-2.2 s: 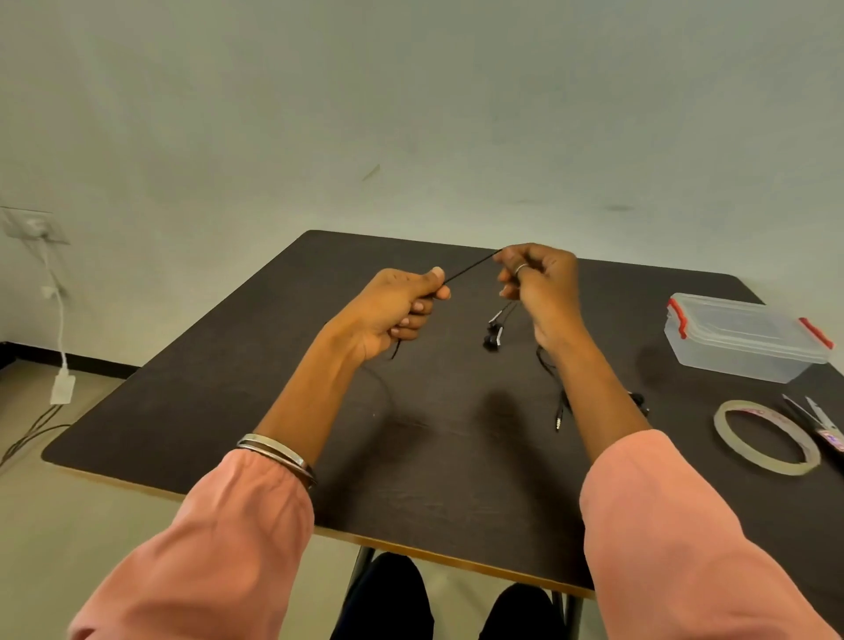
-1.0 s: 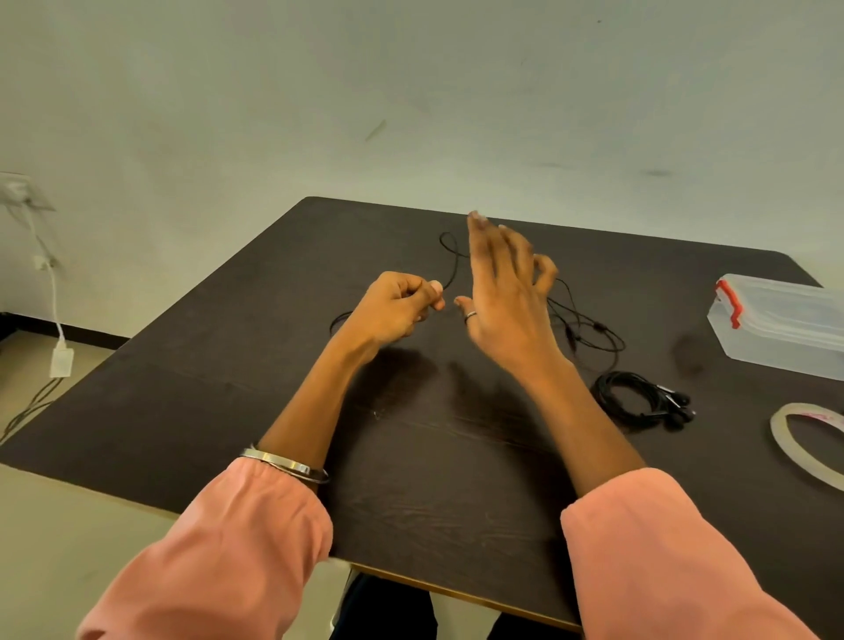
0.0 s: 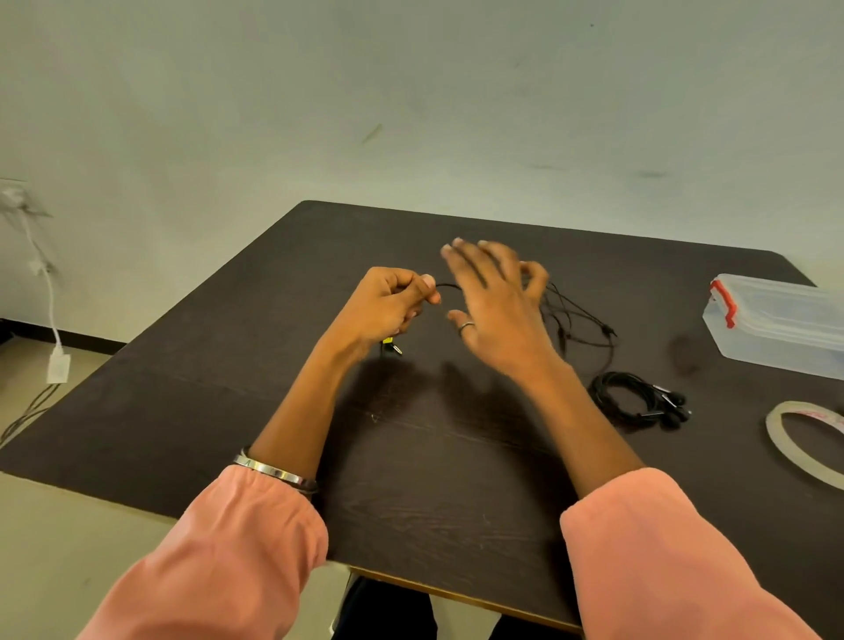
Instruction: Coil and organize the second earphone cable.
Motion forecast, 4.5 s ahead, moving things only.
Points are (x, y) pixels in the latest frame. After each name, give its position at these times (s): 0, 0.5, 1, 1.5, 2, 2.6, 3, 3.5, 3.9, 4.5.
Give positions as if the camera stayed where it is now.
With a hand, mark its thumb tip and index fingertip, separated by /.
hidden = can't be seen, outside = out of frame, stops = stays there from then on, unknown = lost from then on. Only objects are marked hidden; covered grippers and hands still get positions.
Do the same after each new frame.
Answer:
black earphones with yellow tag: (455, 286) (481, 274) (470, 252) (473, 300) (479, 292) (473, 300) (468, 306) (460, 307) (440, 313) (479, 315)
left hand: (429, 273)/(437, 303) (439, 296)/(446, 316) (432, 289)/(442, 298) (445, 292)/(460, 309) (424, 275)/(438, 285) (452, 296)/(478, 292) (457, 307)/(469, 274) (442, 300)/(456, 273) (431, 299)/(429, 263) (468, 345)/(492, 303)
right hand: (455, 315)/(449, 255) (521, 266)/(506, 260) (509, 277)/(505, 231) (485, 283)/(476, 285) (495, 283)/(512, 220) (497, 284)/(481, 280) (478, 307)/(470, 312) (467, 307)/(455, 313) (437, 330)/(449, 339) (483, 270)/(487, 281)

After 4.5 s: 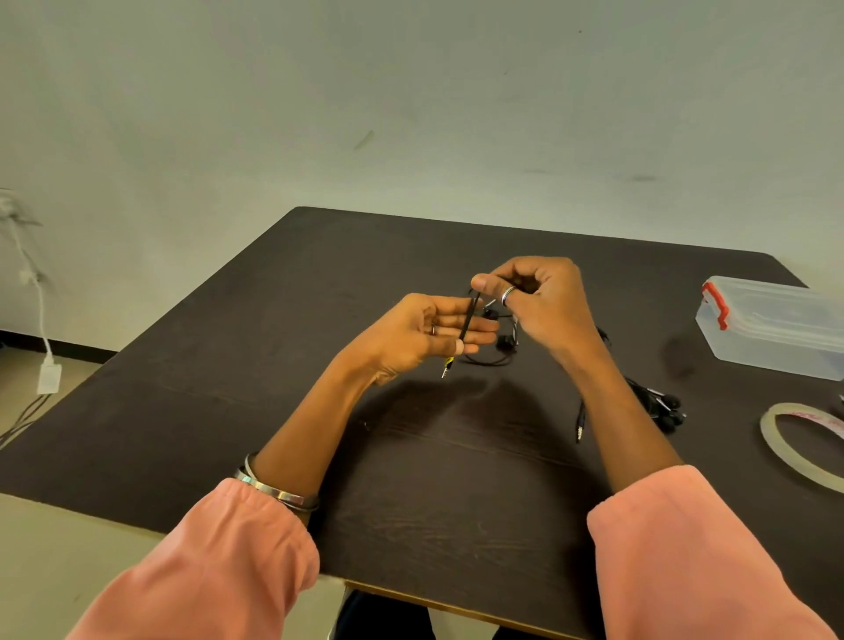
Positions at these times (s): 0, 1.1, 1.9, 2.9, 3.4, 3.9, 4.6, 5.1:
black earphones with yellow tag: (472, 321) (429, 303) (468, 309) (415, 319) (466, 315) (471, 308) (403, 314) (461, 327)
left hand: (461, 351)/(485, 308) (415, 276)/(432, 261) (452, 320)/(478, 299) (403, 277)/(418, 275) (453, 316)/(476, 308) (454, 296)/(487, 301) (397, 274)/(407, 264) (450, 314)/(477, 320)
right hand: (475, 276)/(479, 286) (447, 324)/(436, 323) (492, 265)/(489, 271) (432, 347)/(437, 353) (487, 261)/(480, 277) (503, 263)/(495, 279) (419, 347)/(423, 358) (465, 290)/(463, 290)

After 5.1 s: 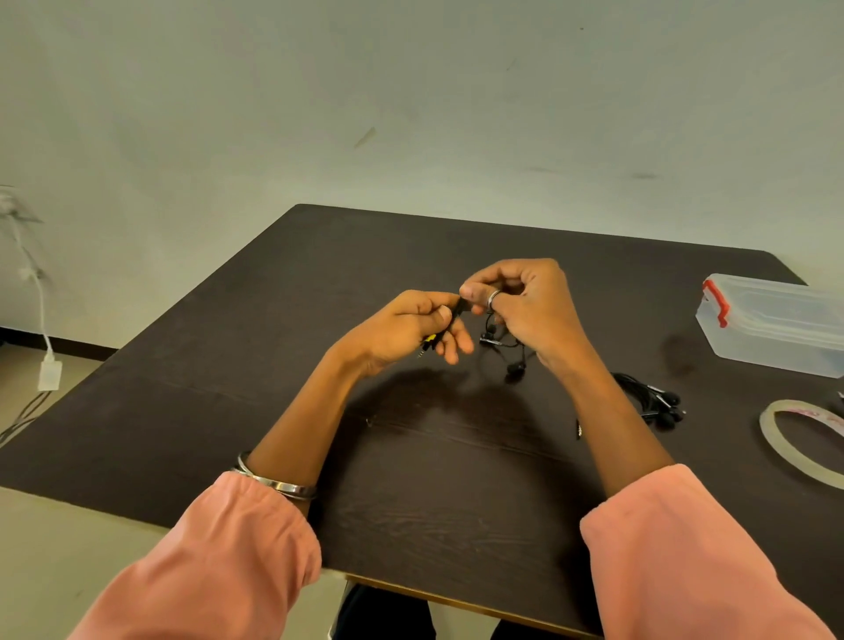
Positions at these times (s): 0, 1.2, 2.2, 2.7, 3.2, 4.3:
black earphones with yellow tag: (462, 323) (389, 290) (420, 274) (407, 258) (414, 266) (416, 272)
left hand: (450, 310)/(477, 317) (368, 248)/(393, 241) (377, 255)/(393, 243) (340, 246)/(354, 230) (379, 247)/(393, 227) (392, 260)/(408, 245)
right hand: (466, 286)/(463, 287) (419, 330)/(422, 335) (520, 295)/(495, 287) (604, 288)/(581, 263) (413, 326)/(420, 265) (426, 294)/(427, 263)

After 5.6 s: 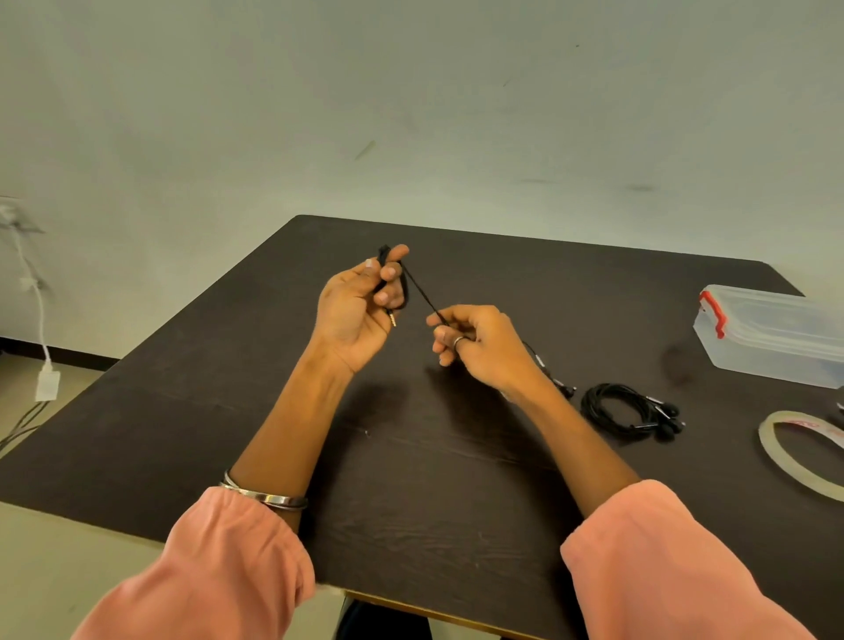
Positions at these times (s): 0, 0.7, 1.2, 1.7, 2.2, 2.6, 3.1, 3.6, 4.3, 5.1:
black earphones with yellow tag: (401, 284) (400, 306) (446, 324) (451, 317) (447, 313) (440, 312) (450, 314) (451, 317) (455, 324) (463, 324)
left hand: (380, 264)/(408, 254) (395, 280)/(412, 274) (449, 307)/(469, 328) (438, 281)/(462, 309) (434, 280)/(448, 294) (427, 279)/(437, 298) (437, 279)/(447, 309) (433, 288)/(451, 308) (431, 293)/(450, 315) (439, 299)/(448, 325)
right hand: (442, 328)/(430, 326) (409, 343)/(421, 356) (460, 293)/(461, 301) (475, 298)/(464, 289) (460, 306)/(460, 297) (452, 305)/(447, 303) (466, 299)/(458, 303) (457, 315)/(459, 312) (460, 323)/(462, 289) (476, 287)/(461, 285)

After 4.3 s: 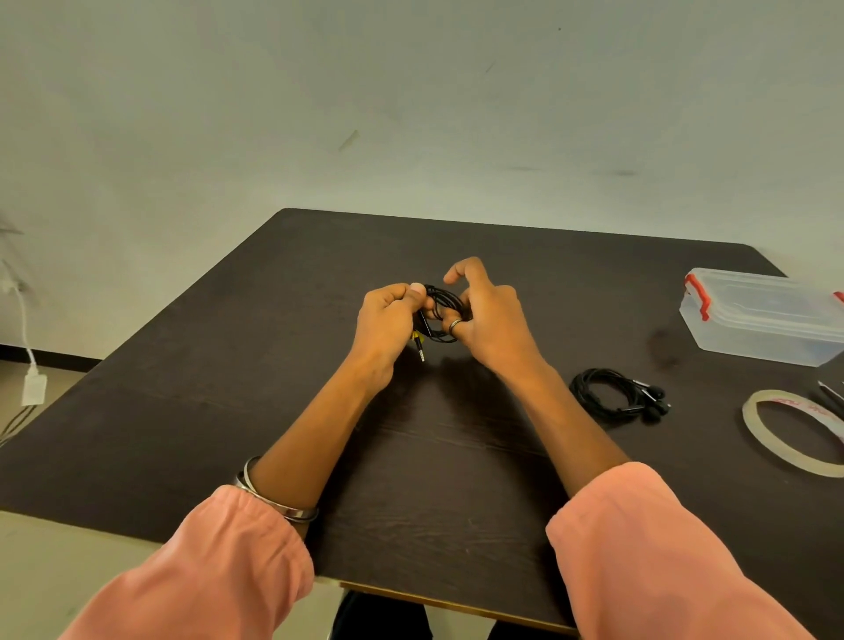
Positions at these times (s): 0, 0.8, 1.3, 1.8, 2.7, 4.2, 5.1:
black earphones with yellow tag: (442, 314) (449, 313) (418, 294) (431, 312) (462, 345) (459, 385) (462, 384)
left hand: (417, 283)/(436, 306) (425, 289)/(435, 315) (390, 280)/(413, 281) (423, 284)/(434, 296) (453, 319)/(464, 333) (451, 352)/(451, 350) (450, 348)/(446, 352)
right hand: (447, 313)/(448, 279) (461, 277)/(446, 275) (465, 312)/(476, 273) (437, 322)/(434, 291) (479, 346)/(466, 305) (482, 385)/(485, 368) (475, 347)/(475, 356)

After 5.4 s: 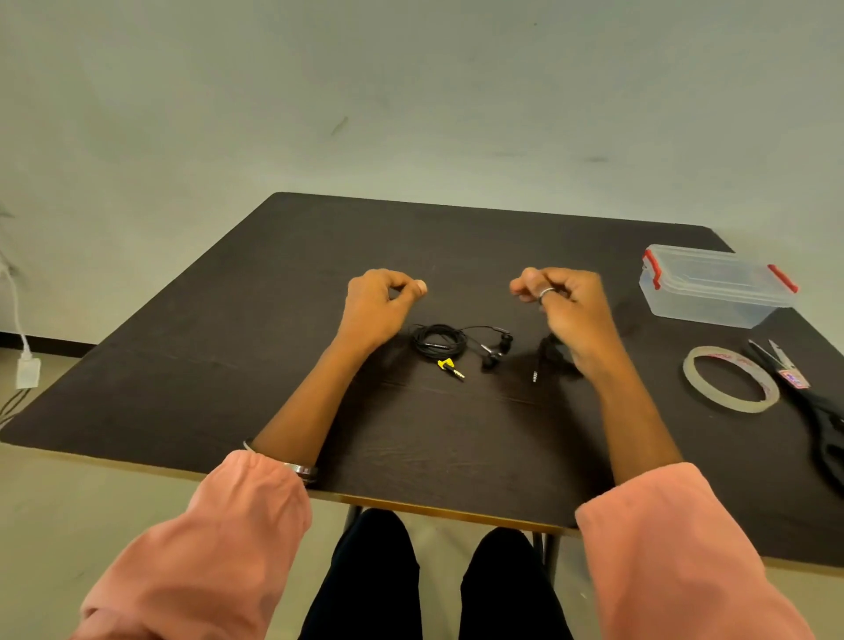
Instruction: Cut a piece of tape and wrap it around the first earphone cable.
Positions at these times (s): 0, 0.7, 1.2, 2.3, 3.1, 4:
roll of clear tape: (731, 379) (723, 372) (683, 345) (501, 280) (504, 288) (580, 304)
left hand: (423, 283)/(423, 292) (650, 335)/(662, 319) (664, 325)/(668, 304) (474, 280)/(476, 281) (479, 293)/(480, 284) (494, 300)/(493, 285)
right hand: (527, 271)/(511, 284) (701, 395)/(707, 373) (671, 316)/(674, 305) (490, 294)/(483, 248) (498, 306)/(490, 262) (611, 331)/(598, 322)

